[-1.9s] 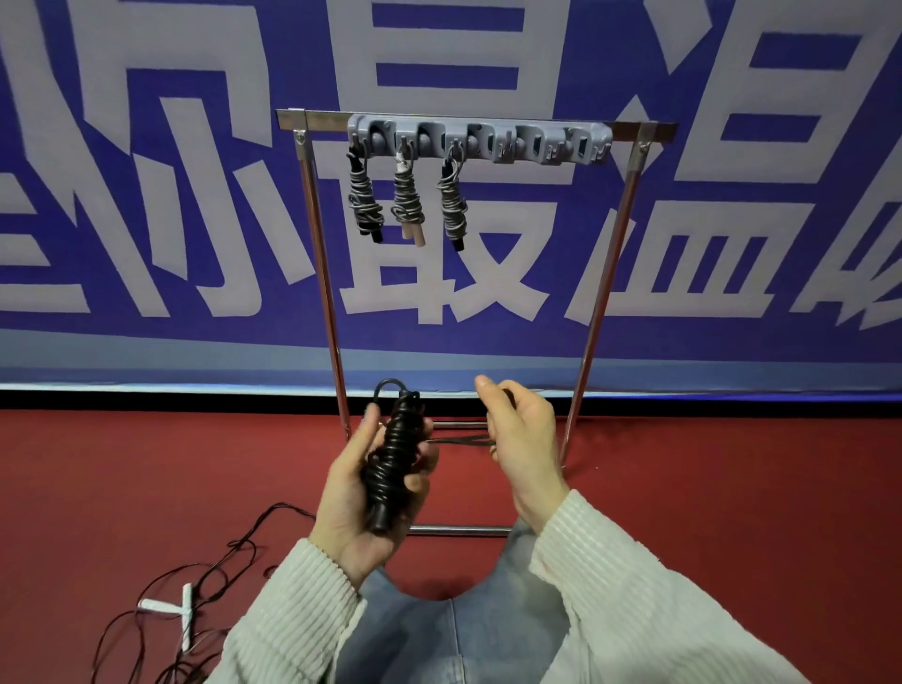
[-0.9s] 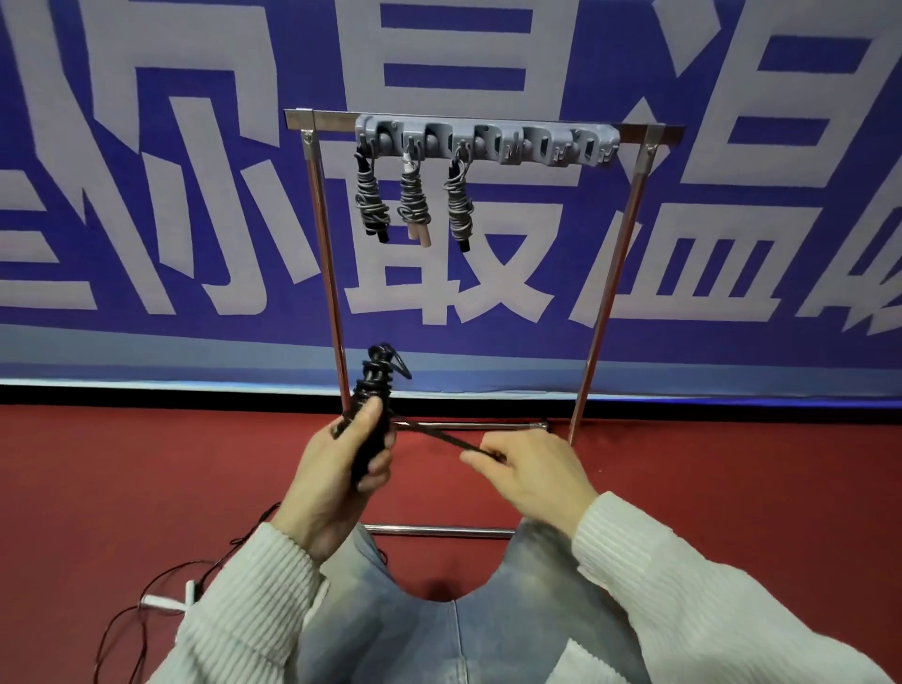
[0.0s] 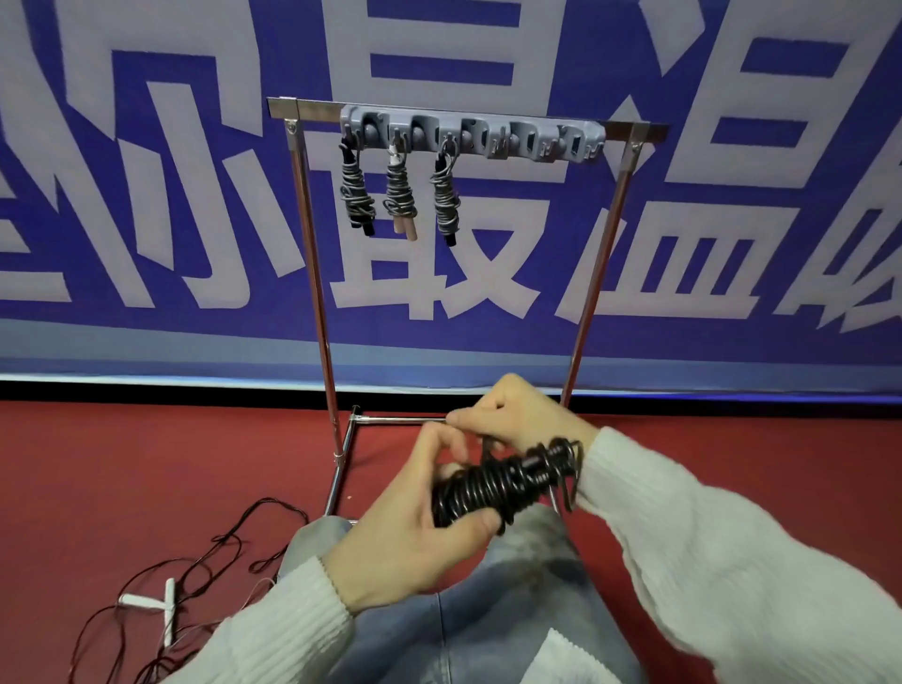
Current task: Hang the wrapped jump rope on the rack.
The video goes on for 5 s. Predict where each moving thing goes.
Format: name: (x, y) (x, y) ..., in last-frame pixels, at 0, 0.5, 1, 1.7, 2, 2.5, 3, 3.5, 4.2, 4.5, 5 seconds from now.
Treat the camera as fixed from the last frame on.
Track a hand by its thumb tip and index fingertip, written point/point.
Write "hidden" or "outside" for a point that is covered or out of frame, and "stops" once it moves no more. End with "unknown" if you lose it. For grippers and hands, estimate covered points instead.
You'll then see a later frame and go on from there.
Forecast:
black wrapped jump rope: (500, 484) (432, 437) (421, 446) (427, 424) (429, 430) (430, 441) (422, 440) (427, 439) (427, 434) (427, 442) (428, 433)
left hand: (498, 525)/(469, 468) (443, 447)/(435, 436) (411, 436)/(407, 414) (412, 432)/(413, 427) (419, 437)/(421, 440) (417, 432)/(423, 448) (408, 425)/(414, 440) (412, 428)/(425, 437) (408, 451)/(422, 434) (444, 470)/(428, 443) (443, 447)/(423, 433)
right hand: (445, 422)/(495, 441) (474, 459)/(475, 438) (449, 426)/(442, 406) (436, 436)/(436, 426) (432, 441)/(429, 426) (442, 445)/(418, 419) (434, 445)/(419, 418) (433, 441)/(423, 424) (417, 449)/(441, 451) (420, 452)/(440, 454) (458, 442)/(444, 437)

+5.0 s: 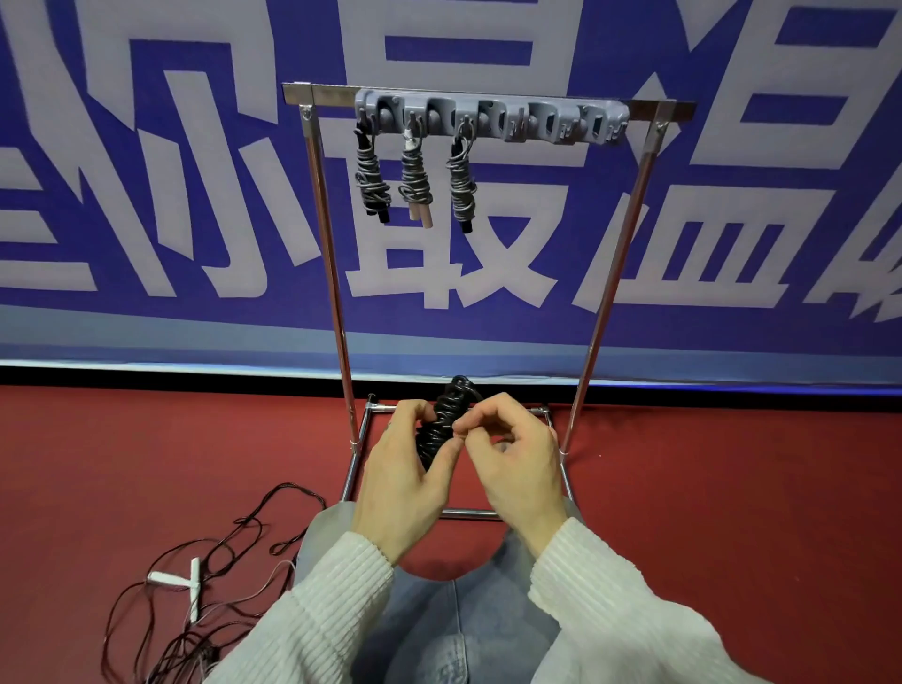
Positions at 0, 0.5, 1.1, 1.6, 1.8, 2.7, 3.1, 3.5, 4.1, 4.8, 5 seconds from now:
black wrapped jump rope: (444, 422) (439, 422) (440, 460) (443, 462) (431, 454) (437, 438) (445, 421) (452, 350) (492, 187) (505, 169) (507, 182)
left hand: (460, 436)/(440, 422) (450, 445)/(436, 413) (455, 467)/(446, 441) (456, 474)/(448, 459) (449, 456)/(430, 425) (427, 397)/(459, 409) (430, 366)/(473, 389) (449, 301)/(457, 300) (485, 138)/(494, 169) (500, 133)/(512, 152) (498, 154)/(507, 171)
right hand: (475, 431)/(461, 426) (464, 423)/(460, 414) (448, 441)/(440, 439) (458, 433)/(461, 432) (440, 421)/(438, 421) (473, 394)/(466, 359) (470, 343)/(470, 364) (463, 283)/(463, 301) (520, 134)/(507, 159) (529, 133)/(520, 144) (529, 144)/(519, 149)

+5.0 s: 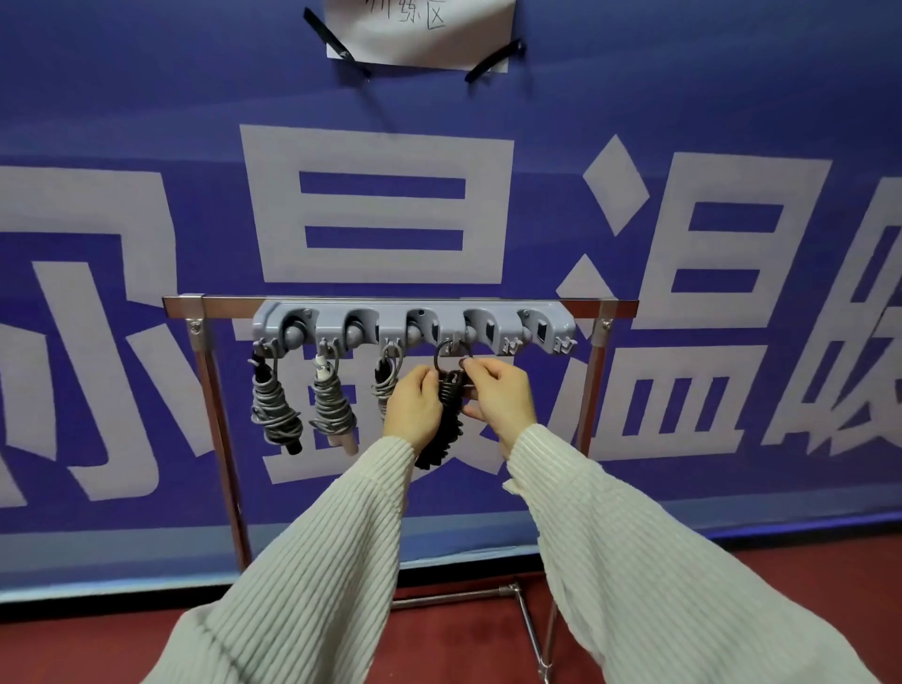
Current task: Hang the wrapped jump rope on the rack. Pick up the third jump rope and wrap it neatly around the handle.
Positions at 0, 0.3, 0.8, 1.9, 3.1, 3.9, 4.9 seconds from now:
left hand: (432, 373)/(445, 392) (438, 367)/(441, 362) (420, 440)/(429, 436) outside outside outside outside
right hand: (468, 362)/(457, 366) (479, 371)/(477, 356) (434, 443)/(424, 442) outside outside outside outside

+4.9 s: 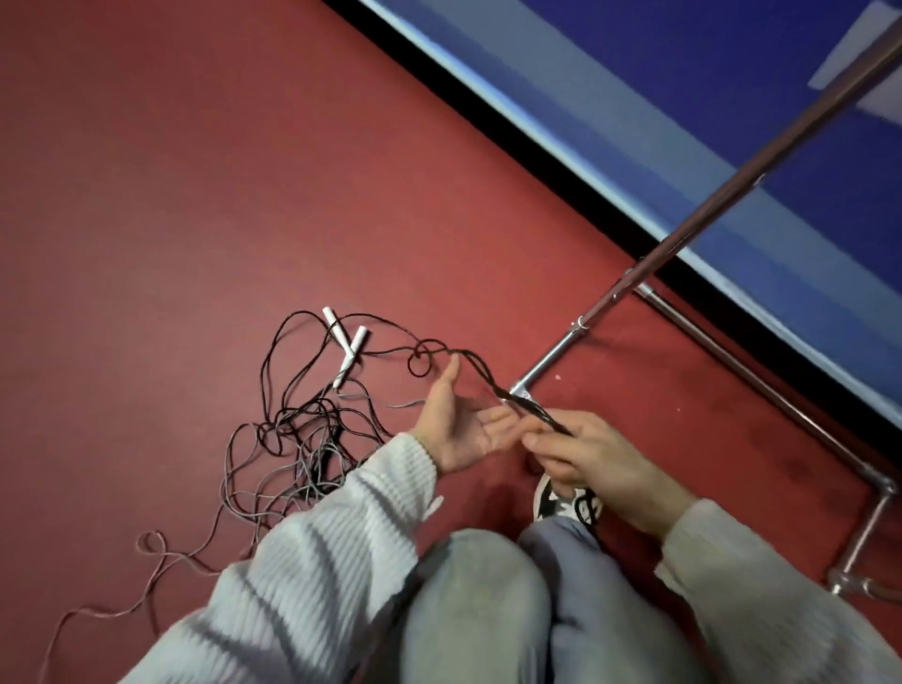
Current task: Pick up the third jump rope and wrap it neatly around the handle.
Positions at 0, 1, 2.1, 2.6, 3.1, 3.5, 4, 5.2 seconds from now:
black jump rope with black handles: (420, 360) (351, 378) (339, 265) (347, 264) (270, 227) (226, 375) (234, 436) (294, 594)
gray jump rope with white handles: (347, 348) hidden outside hidden outside hidden hidden hidden
left hand: (470, 357)/(514, 401) (256, 381)/(387, 407) (178, 394)/(208, 322) (240, 410)/(265, 352) (337, 464)/(309, 366) (253, 419)/(277, 430) (51, 374)/(24, 422) unknown
right hand: (518, 436)/(504, 444) (477, 441)/(340, 384) unknown

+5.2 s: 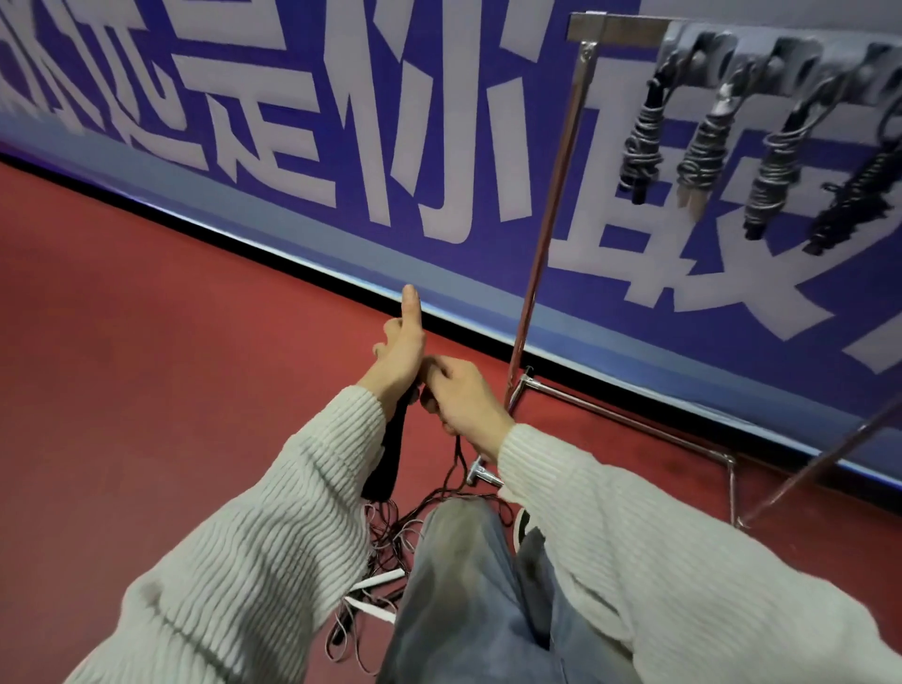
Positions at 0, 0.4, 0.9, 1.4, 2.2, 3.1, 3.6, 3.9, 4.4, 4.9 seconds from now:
black jump rope with black handles: (395, 430) (457, 389) (531, 360) (550, 362) (640, 358) (625, 386) (725, 611) (702, 513) (679, 565) (700, 490)
left hand: (406, 280)/(403, 314) (494, 357)/(488, 362) (547, 377)/(528, 391) (562, 319)/(589, 356) (660, 376)/(637, 391) (637, 379)/(628, 373) (701, 622)/(681, 624) (720, 564)/(679, 567) (664, 573)/(663, 562) (699, 526)/(650, 490)
right hand: (422, 361)/(415, 391) (481, 322)/(468, 339) (559, 317)/(547, 330) (653, 421)/(639, 429) (664, 481)/(639, 489) (690, 475)/(680, 510) (704, 472)/(703, 483) (682, 523)/(673, 564) (695, 565)/(693, 563) (698, 524)/(680, 541)

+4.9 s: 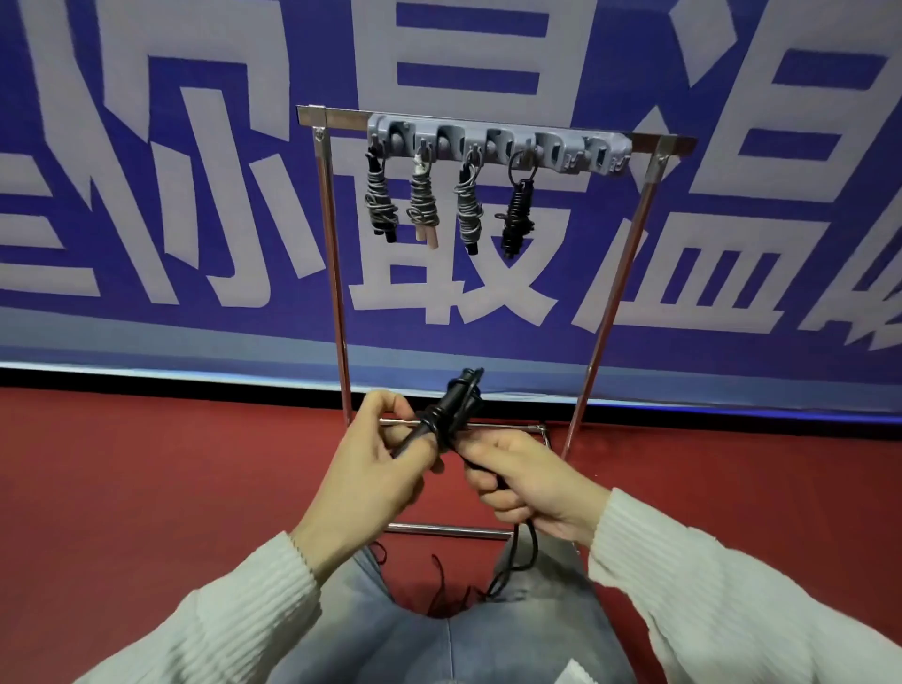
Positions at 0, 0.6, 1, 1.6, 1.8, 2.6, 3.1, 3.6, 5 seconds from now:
black jump rope with black handles: (444, 416) (485, 482) (421, 403) (425, 385) (399, 392) (373, 350) (477, 496) (386, 380) (357, 358)
left hand: (440, 434)/(407, 425) (461, 495)/(457, 472) (411, 403)/(390, 413) (402, 357)/(384, 393) (378, 364)/(366, 390) (344, 336)/(369, 355) (473, 452)/(457, 463) (363, 357)/(399, 362) (342, 351)/(353, 361)
right hand: (456, 443)/(450, 461) (455, 445)/(470, 427) (458, 481)/(444, 487) (449, 439)/(437, 474) (457, 478)/(458, 485) (459, 494)/(447, 511) (505, 399)/(496, 402) (467, 483)/(464, 480) (499, 441)/(510, 456)

